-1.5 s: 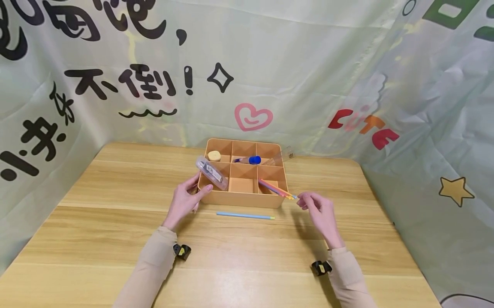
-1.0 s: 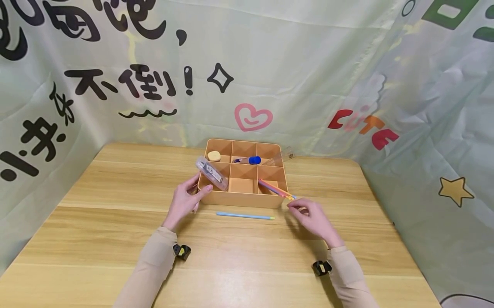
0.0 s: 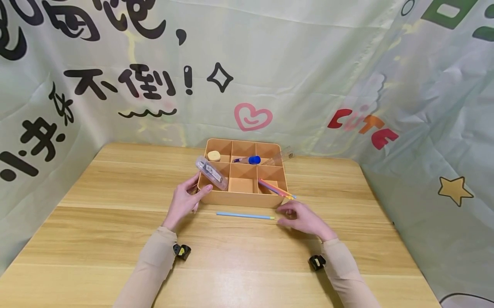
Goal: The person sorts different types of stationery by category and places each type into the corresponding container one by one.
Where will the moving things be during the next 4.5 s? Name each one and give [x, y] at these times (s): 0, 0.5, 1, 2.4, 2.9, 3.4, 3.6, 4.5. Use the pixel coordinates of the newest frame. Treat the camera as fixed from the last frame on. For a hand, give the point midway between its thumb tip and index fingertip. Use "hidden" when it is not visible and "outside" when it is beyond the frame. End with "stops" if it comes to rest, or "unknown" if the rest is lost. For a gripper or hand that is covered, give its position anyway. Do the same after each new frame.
light blue pencil: [245, 216] [245, 216] [246, 216] [248, 217] [252, 220] [253, 215] [255, 212] [281, 177]
right hand: [281, 218] [280, 221] [281, 221] [280, 224] [283, 221] [287, 221] [290, 218] [306, 192]

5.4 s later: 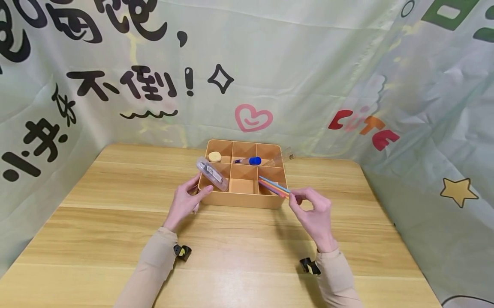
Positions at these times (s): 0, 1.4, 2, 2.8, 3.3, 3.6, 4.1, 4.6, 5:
right hand: [296, 196] [309, 188] [312, 190] [311, 191] [310, 191] stops

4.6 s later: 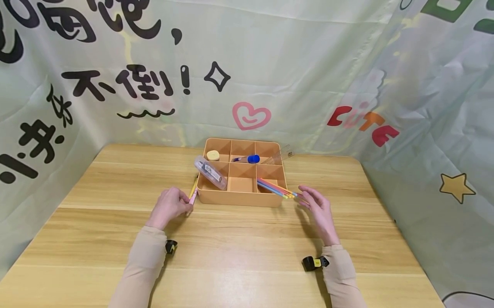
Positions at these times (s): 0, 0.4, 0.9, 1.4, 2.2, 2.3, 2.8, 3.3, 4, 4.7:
pink pen: [192, 200] [191, 196] [185, 178] [178, 173] [170, 158] [173, 157] [198, 165] [220, 178] [224, 184] [224, 183]
left hand: [193, 208] [192, 203] [184, 192] [178, 185] [166, 166] [168, 165] [193, 170] [216, 181] [222, 185] [225, 185]
right hand: [306, 190] [306, 190] [305, 191] [306, 191] [306, 191] [305, 191] [303, 193] [300, 191] [287, 192] [287, 191]

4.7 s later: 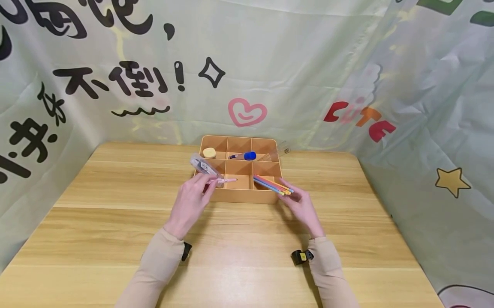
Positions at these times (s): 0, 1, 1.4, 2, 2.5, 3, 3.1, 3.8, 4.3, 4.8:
pink pen: [221, 181] [234, 184] stops
left hand: [221, 182] [183, 174] [179, 181] [191, 189] [194, 193] [196, 196] [196, 197] [194, 201] [186, 206] [179, 211]

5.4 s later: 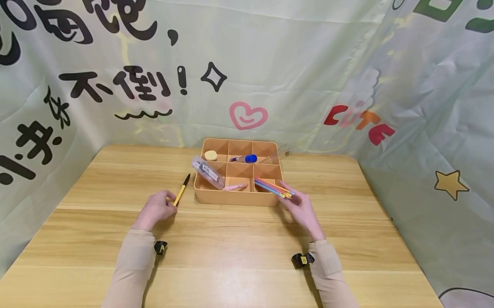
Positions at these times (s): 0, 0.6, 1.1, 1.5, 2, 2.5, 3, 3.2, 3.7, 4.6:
yellow and black pen: [181, 191] [171, 177] [169, 157] [180, 150] [195, 151] [217, 170] [229, 183] [232, 185] [236, 186] [235, 188]
left hand: [177, 207] [170, 194] [165, 176] [171, 169] [183, 171] [205, 179] [222, 187] [227, 188] [233, 188] [238, 191]

